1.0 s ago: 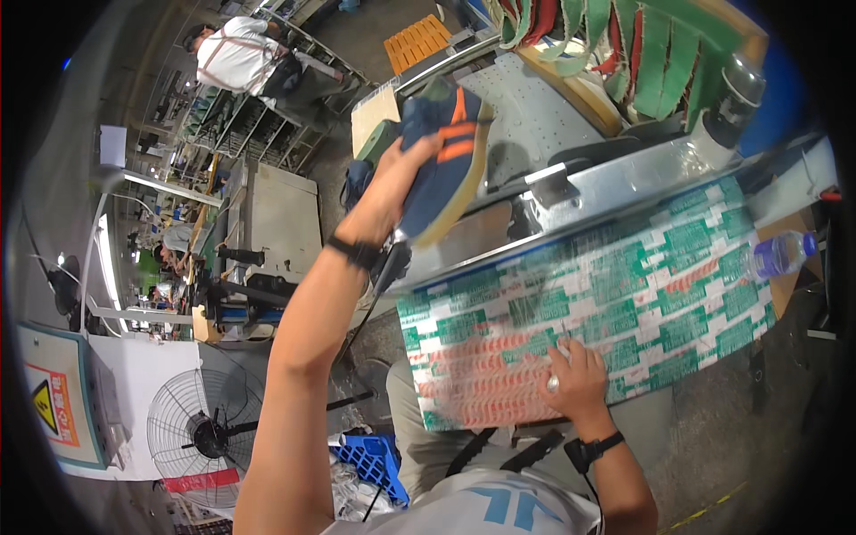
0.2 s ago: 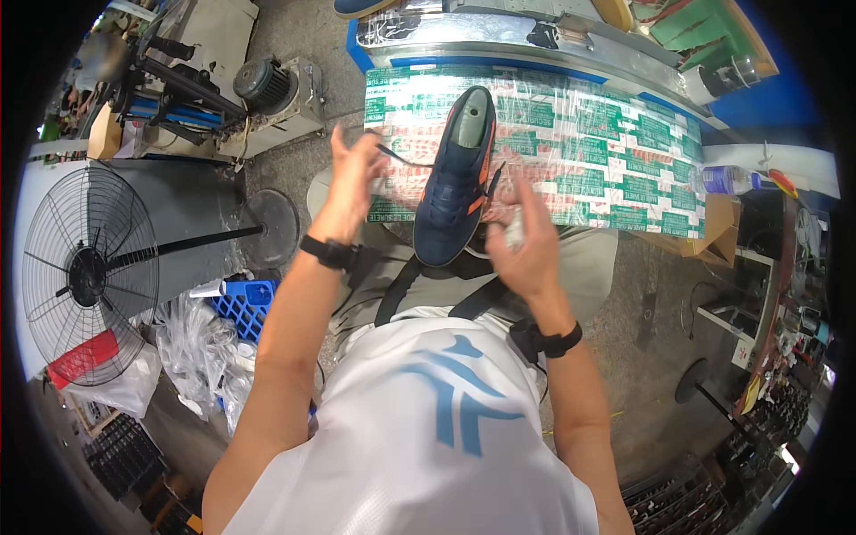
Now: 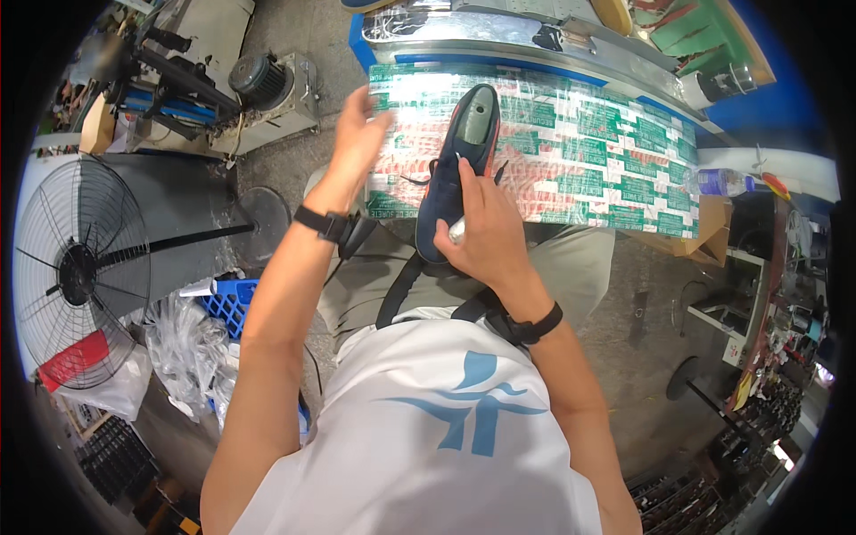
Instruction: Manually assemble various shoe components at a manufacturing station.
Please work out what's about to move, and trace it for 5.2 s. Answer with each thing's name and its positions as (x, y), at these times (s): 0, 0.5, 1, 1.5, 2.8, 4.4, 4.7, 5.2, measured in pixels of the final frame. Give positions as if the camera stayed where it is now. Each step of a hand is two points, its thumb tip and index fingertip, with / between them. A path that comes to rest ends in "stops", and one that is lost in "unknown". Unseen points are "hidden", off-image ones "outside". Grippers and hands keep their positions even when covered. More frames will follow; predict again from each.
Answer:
navy sneaker with orange stripes: (457, 167) (461, 161) (460, 182) (458, 181) (459, 186) (450, 172) stops
small white-handled lace hook tool: (457, 225) (446, 213) (482, 235) (525, 291) (475, 275) (518, 296) (489, 250) (498, 280)
left hand: (390, 110)/(369, 85) (487, 123)/(484, 89) (512, 128)/(487, 90) (502, 122)/(481, 91) (506, 129)/(475, 94) (475, 113)/(462, 88) (494, 121)/(472, 89) (487, 121)/(468, 93)
right hand: (444, 223)/(466, 161) (420, 217)/(445, 163) (465, 232)/(488, 172) (507, 304)/(520, 237) (457, 282)/(465, 214) (503, 294)/(520, 239) (472, 250)/(492, 191) (481, 276)/(495, 214)

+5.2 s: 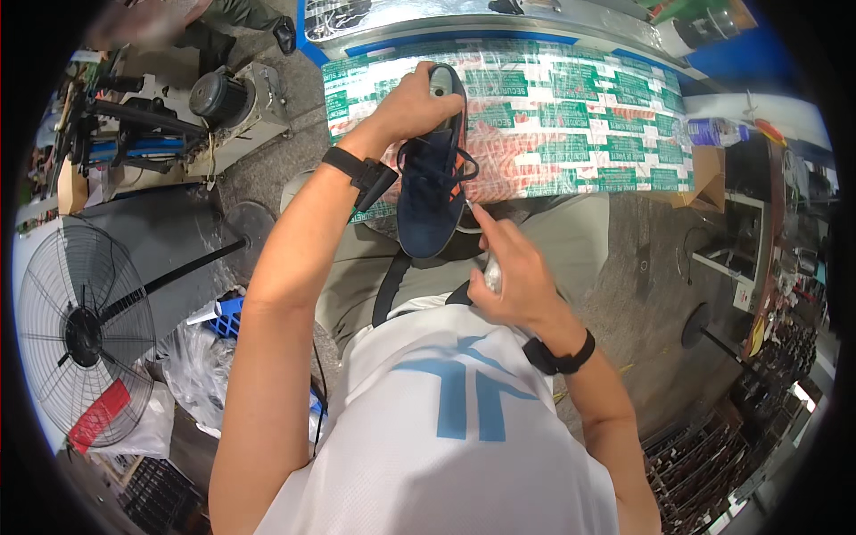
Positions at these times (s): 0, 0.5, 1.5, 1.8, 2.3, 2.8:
navy sneaker with orange stripes: (432, 163) (397, 162) outside stops
small white-handled lace hook tool: (492, 270) (496, 231) (501, 169) stops
left hand: (455, 102)/(431, 74) (380, 135)/(382, 133) outside outside outside outside
right hand: (473, 268)/(478, 201) (427, 200)/(440, 154) (500, 159)/(507, 137) stops

